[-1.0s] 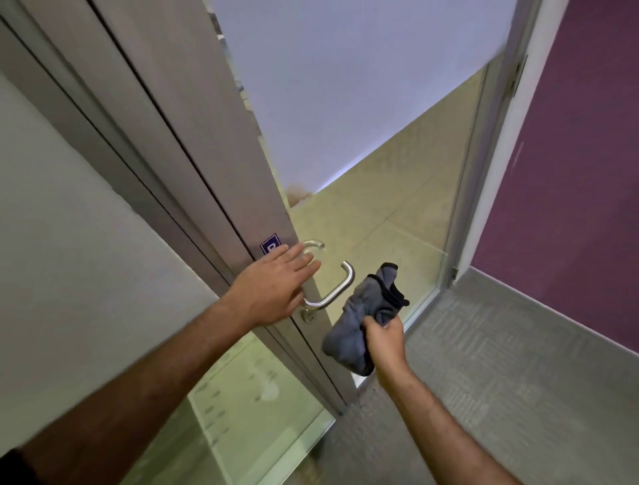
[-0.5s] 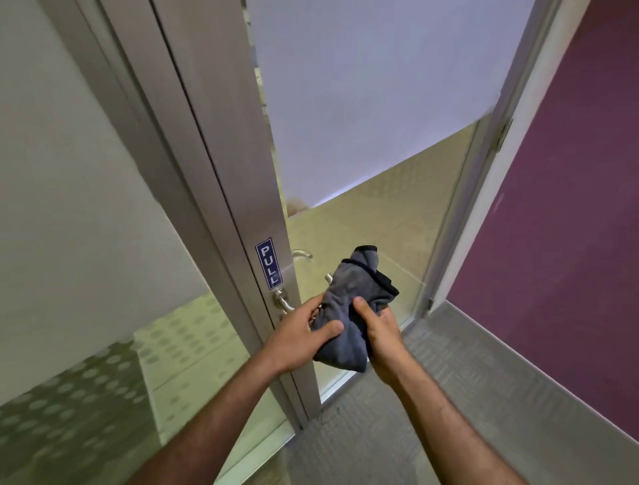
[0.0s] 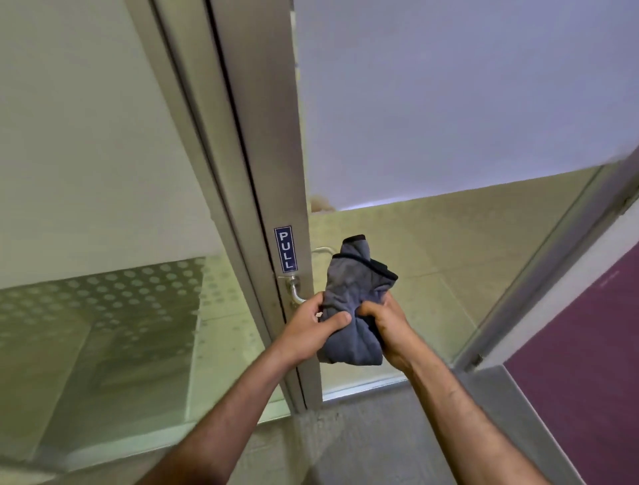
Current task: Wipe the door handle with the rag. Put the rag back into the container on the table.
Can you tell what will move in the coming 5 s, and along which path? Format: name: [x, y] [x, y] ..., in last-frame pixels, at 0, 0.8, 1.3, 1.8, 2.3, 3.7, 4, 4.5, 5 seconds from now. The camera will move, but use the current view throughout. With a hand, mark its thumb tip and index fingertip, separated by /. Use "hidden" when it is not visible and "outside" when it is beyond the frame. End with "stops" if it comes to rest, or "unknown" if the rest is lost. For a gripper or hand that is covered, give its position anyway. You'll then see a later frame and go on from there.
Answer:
gray rag with black trim: [354, 300] [319, 389] outside outside outside hidden hidden hidden hidden
left hand: [352, 315]/[347, 301] [315, 417]/[293, 371] outside outside outside unknown
right hand: [357, 313]/[349, 295] [329, 380]/[327, 357] outside/[325, 474] outside/[433, 444] outside unknown

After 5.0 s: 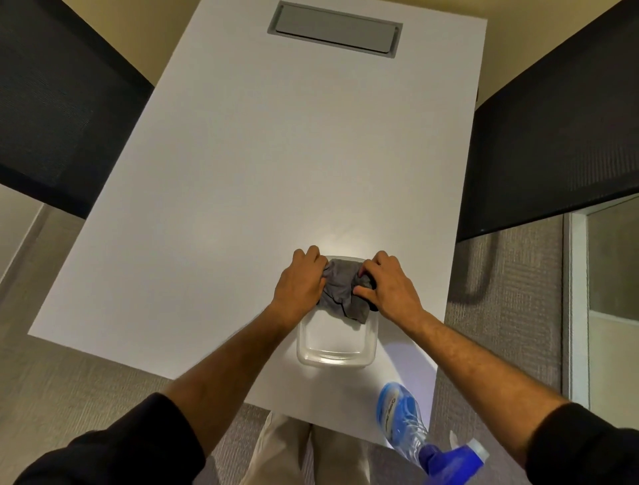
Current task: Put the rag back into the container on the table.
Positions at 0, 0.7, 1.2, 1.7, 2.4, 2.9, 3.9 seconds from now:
blue spray bottle: [419, 438] [419, 438] [419, 438] [417, 431] [350, 335] [339, 337] [335, 339]
left hand: [327, 270]/[323, 264] [328, 289]/[333, 265] [393, 456]/[400, 392] [404, 435]/[397, 401] [341, 349]/[349, 314] [328, 350]/[336, 322] [319, 357]/[337, 319]
right hand: [353, 287]/[363, 276] [407, 279]/[405, 269] [457, 430]/[447, 399] [404, 450]/[404, 422] [333, 356]/[350, 338] [323, 344]/[342, 326] [359, 355]/[358, 329]

